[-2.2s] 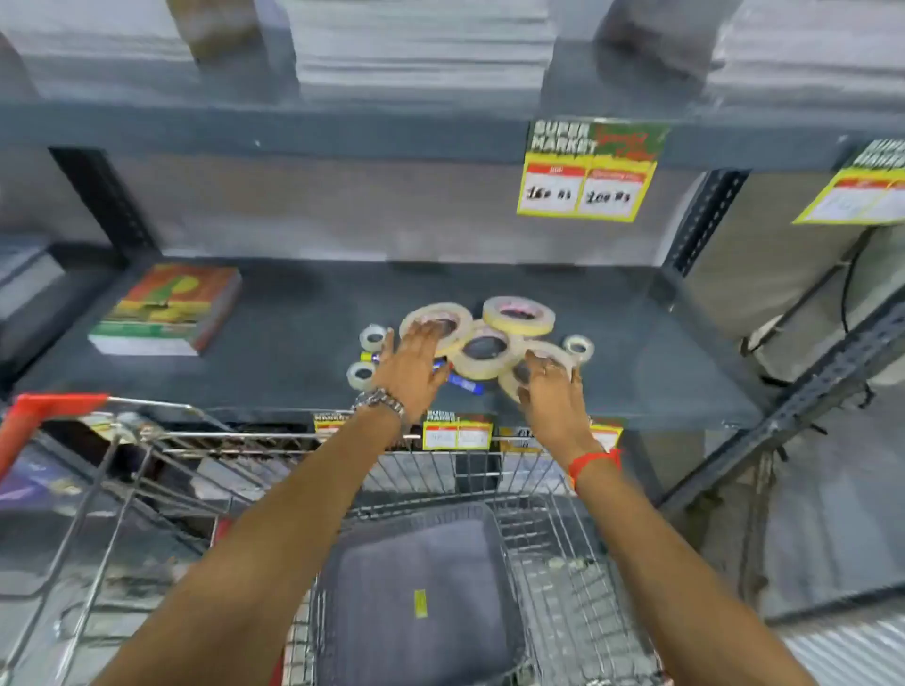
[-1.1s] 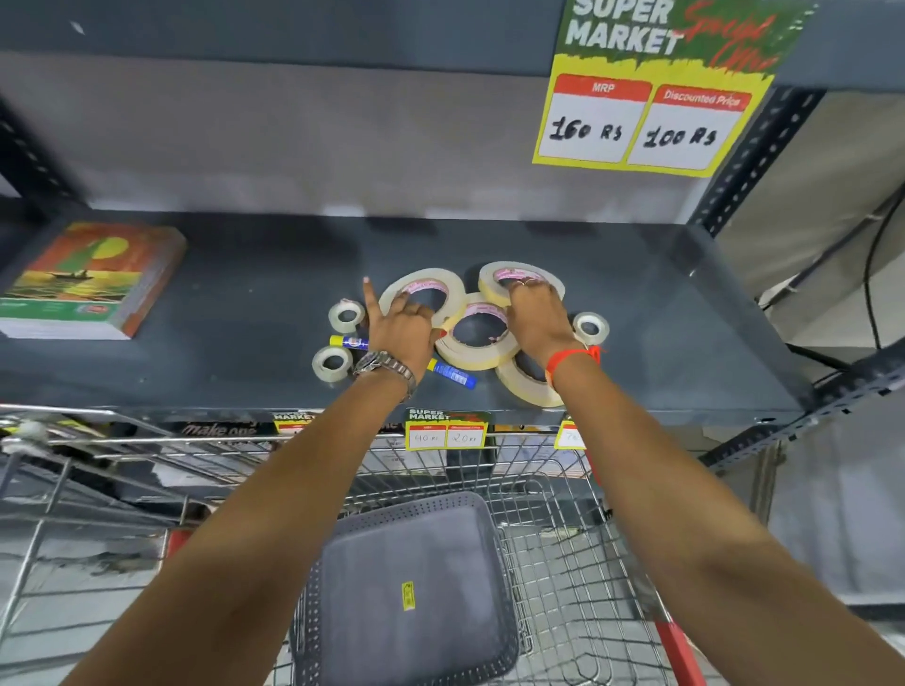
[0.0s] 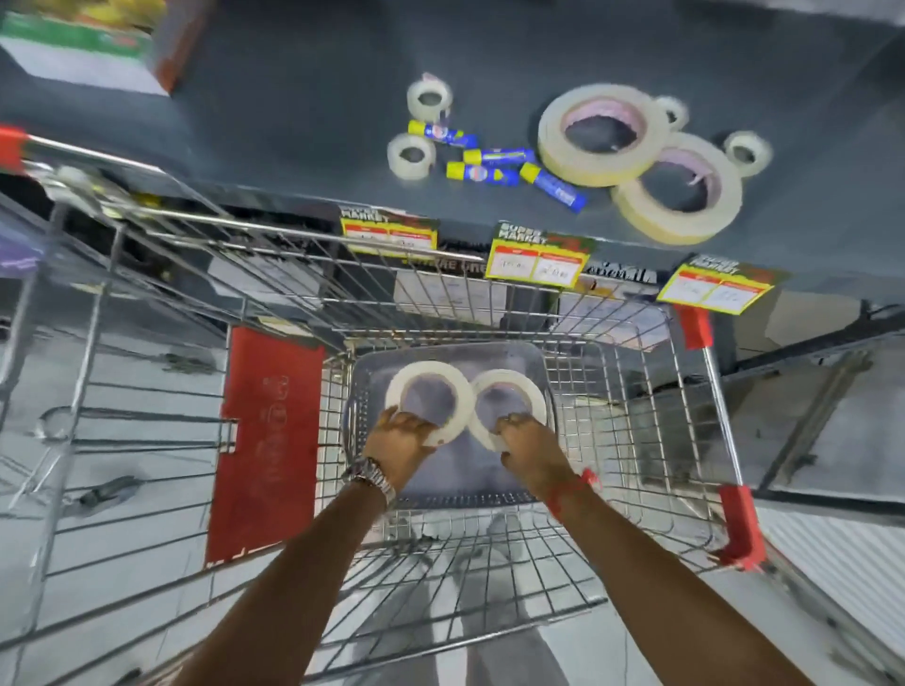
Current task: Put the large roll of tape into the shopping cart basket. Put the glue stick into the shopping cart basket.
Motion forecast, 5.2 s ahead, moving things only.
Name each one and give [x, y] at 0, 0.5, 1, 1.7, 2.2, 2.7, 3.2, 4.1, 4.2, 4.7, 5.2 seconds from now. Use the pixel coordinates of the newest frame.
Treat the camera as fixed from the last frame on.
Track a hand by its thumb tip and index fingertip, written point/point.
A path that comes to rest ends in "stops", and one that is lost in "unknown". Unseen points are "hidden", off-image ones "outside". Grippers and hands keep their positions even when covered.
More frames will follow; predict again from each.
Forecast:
large roll of masking tape: [430, 402] [418, 429] stops
large roll of masking tape: [506, 407] [501, 432] stops
blue glue stick with yellow cap: [498, 156] [498, 156] [498, 156] [498, 156] [495, 157] [492, 159] [488, 161] [461, 373] [462, 401] [452, 417] [458, 460]
blue glue stick with yellow cap: [482, 174] [482, 174] [482, 174] [512, 195] [431, 378] [441, 396] [433, 393] stops
blue glue stick with yellow cap: [553, 187] [553, 187] [553, 187] [561, 220] [484, 386] [486, 394] stops
small roll of clear tape: [412, 157] [412, 157] [412, 157] [412, 157] hidden hidden hidden [406, 392] [407, 417] [415, 435] [415, 435]
left hand: [425, 487]/[424, 462] [416, 462]/[419, 439] [480, 268]/[488, 225] [487, 194]/[486, 182] [437, 378]/[433, 377] [441, 390]/[442, 363] [450, 187]/[435, 143] [425, 398]/[405, 380] [419, 428]/[403, 408] [421, 437]/[410, 398] [432, 190]/[430, 134]
right hand: [510, 449]/[495, 428] [504, 452]/[498, 447] [584, 229]/[588, 206] [582, 243]/[577, 209] [511, 402]/[495, 381] [516, 399]/[499, 378] [533, 187]/[514, 145] [474, 378]/[466, 364] [475, 413]/[465, 400] [467, 422]/[458, 410] [467, 170]/[457, 141]

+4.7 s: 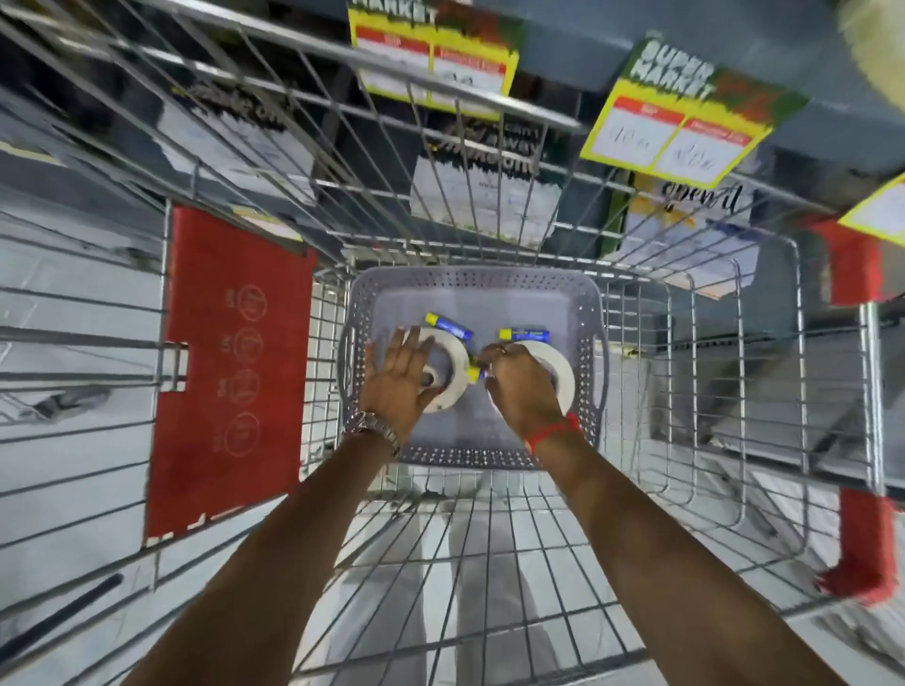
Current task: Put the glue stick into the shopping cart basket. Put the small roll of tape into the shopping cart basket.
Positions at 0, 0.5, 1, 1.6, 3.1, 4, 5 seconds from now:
large roll of masking tape: [880, 42] [880, 42] [880, 42] [880, 42] outside [465, 319] [446, 355]
large roll of masking tape: outside outside outside outside outside [571, 325] [539, 358]
blue glue stick with yellow cap: outside outside outside [503, 317] [566, 357] hidden hidden
blue glue stick with yellow cap: [479, 362] [478, 422] stops
small roll of clear tape: outside outside outside [458, 284] [430, 360] stops
left hand: [435, 381]/[424, 331] outside outside [485, 300]/[448, 271] outside [484, 387]/[471, 365] [860, 121]/[854, 68]
right hand: [496, 368]/[484, 352] outside outside [534, 336]/[515, 311] outside [576, 391]/[557, 361] [867, 189]/[901, 125]

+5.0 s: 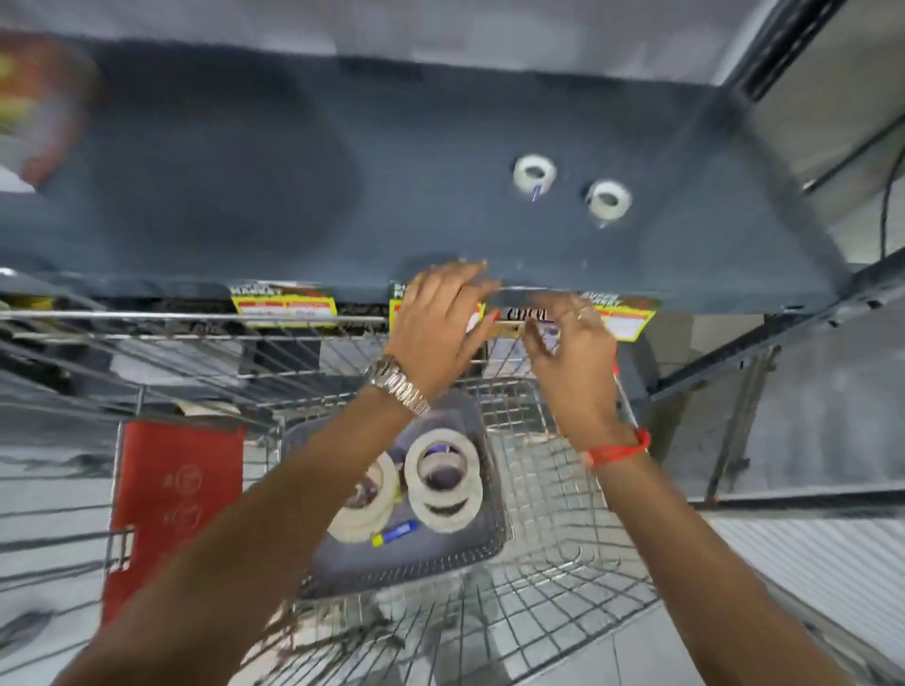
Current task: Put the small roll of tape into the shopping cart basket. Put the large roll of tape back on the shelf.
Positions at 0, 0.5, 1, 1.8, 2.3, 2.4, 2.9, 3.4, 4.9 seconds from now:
large roll of masking tape: [365, 489] [365, 489] [365, 489] [365, 489] [365, 489] [365, 489] [365, 489] [362, 471] [508, 213]
large roll of masking tape: [441, 467] [441, 467] [441, 467] [441, 467] [439, 462] [439, 462] [439, 460] [438, 462] [629, 226]
small roll of clear tape: [533, 175] [540, 174] [498, 260] [384, 512] [396, 520] stops
small roll of clear tape: [608, 199] [600, 195] [550, 287] [426, 506] [417, 527] stops
left hand: [494, 305]/[490, 279] [560, 198]/[532, 146] [524, 278]/[494, 208] [398, 528]/[384, 489] [381, 516]/[358, 472] [387, 507]/[358, 462] [386, 479]/[371, 431] [374, 505]/[369, 472] [491, 288]/[507, 248]
right hand: [533, 326]/[532, 294] [585, 203]/[605, 175] [525, 297]/[542, 261] [418, 530]/[419, 494] [438, 502]/[434, 478] [437, 498]/[433, 483] [434, 495]/[432, 485] [433, 494]/[431, 479] [605, 278]/[610, 232]

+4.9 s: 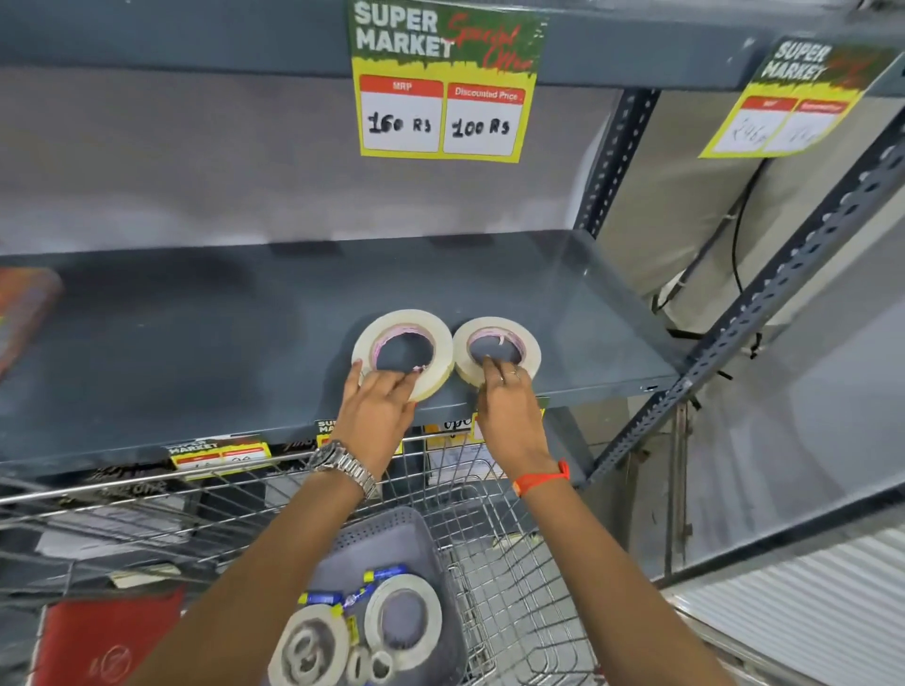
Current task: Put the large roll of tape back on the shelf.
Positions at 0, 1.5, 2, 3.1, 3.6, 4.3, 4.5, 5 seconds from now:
large roll of masking tape: [308, 648] [308, 648] [300, 645] [284, 627] [352, 488] [403, 370] [451, 339] [505, 328]
large roll of masking tape: [403, 621] [403, 621] [403, 615] [389, 569] [501, 355] [495, 336] [500, 344] [500, 344]
large roll of masking tape: [403, 354] [495, 358] stops
large roll of masking tape: [496, 351] [493, 372] stops
left hand: [401, 413]/[409, 378] [328, 642]/[315, 617] outside/[316, 644] outside/[305, 679] [367, 546]/[369, 516] [417, 430]/[412, 405] [457, 390]/[462, 354] [500, 365]/[516, 333]
right hand: [491, 390]/[489, 354] [402, 592]/[401, 581] [401, 671]/[396, 633] [390, 643]/[383, 604] [491, 430]/[484, 388] [492, 372]/[498, 340] [528, 385]/[552, 350] [516, 415]/[557, 370]

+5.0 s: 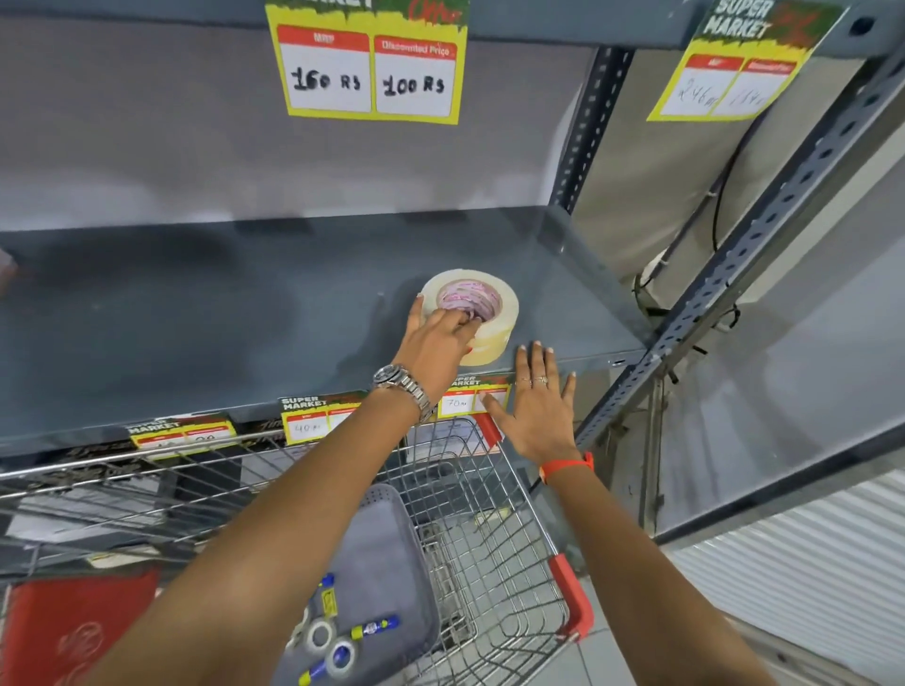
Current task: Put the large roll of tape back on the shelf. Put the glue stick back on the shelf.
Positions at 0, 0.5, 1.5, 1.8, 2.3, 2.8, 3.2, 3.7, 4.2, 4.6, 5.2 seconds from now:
blue glue stick with yellow cap: [314, 672] [314, 672] [309, 673] outside [265, 566] [237, 392] [279, 338] [304, 376] [269, 330] [279, 340] [288, 306]
blue glue stick with yellow cap: [373, 627] [373, 627] [356, 639] [348, 628] [302, 562] [294, 365] [330, 318] [328, 313] stops
left hand: [464, 339]/[480, 307] [411, 406]/[403, 352] outside/[303, 657] outside/[293, 677] [264, 605]/[272, 580] [252, 405]/[241, 384] [290, 339]/[282, 333] [328, 375]/[317, 364] [290, 334]/[269, 328] [284, 342]/[260, 355] [296, 320]/[287, 314]
right hand: [482, 389]/[524, 344] [475, 412]/[521, 366] [370, 619]/[360, 606] [368, 624]/[346, 607] [311, 577]/[308, 556] [303, 376]/[303, 359] [334, 332]/[339, 321] stops

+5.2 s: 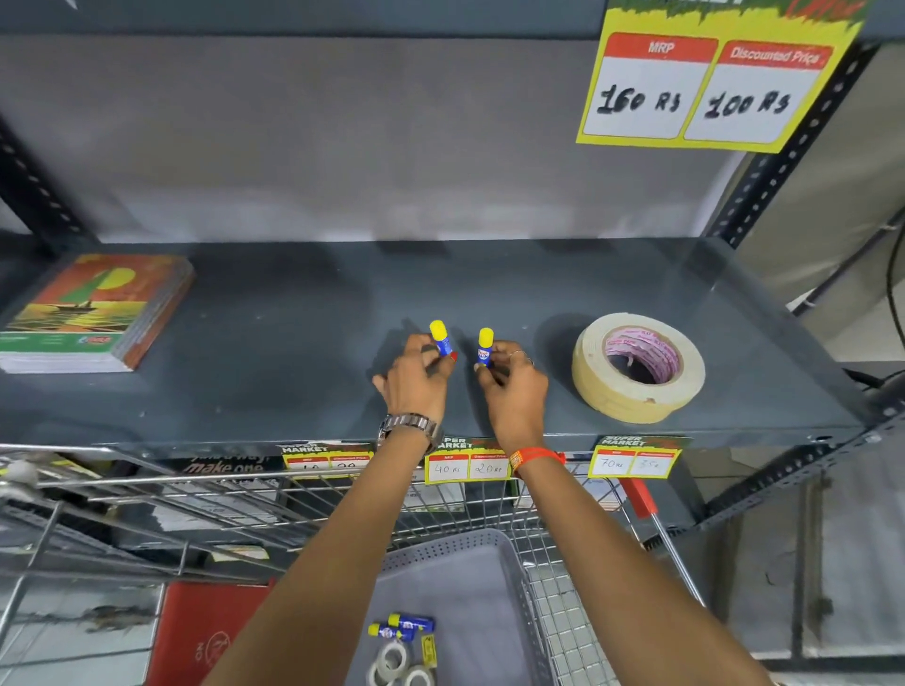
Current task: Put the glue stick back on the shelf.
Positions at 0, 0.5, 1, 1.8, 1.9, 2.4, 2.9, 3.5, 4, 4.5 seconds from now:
blue glue stick with yellow cap: [390, 631] [390, 631] [390, 631] [390, 631] [388, 625] [387, 614] [409, 522] [449, 371] [450, 370] [456, 365]
blue glue stick with yellow cap: [412, 621] [412, 621] [412, 621] [408, 621] [407, 617] [426, 599] [449, 516] [492, 372] [491, 367] [495, 363]
left hand: [447, 353]/[436, 345] [440, 356]/[431, 346] [450, 373]/[415, 329] [390, 626]/[377, 648] [393, 621]/[375, 643] [389, 604]/[383, 616] [415, 533]/[406, 515] [450, 391]/[436, 375] [463, 407]/[431, 369] [366, 636]/[347, 597]
right hand: [481, 368]/[485, 352] [477, 364]/[482, 349] [481, 369]/[498, 337] [430, 630]/[421, 616] [429, 631]/[422, 615] [434, 618]/[431, 615] [438, 540]/[442, 521] [483, 400]/[489, 385] [480, 402]/[494, 378] [445, 613]/[439, 572]

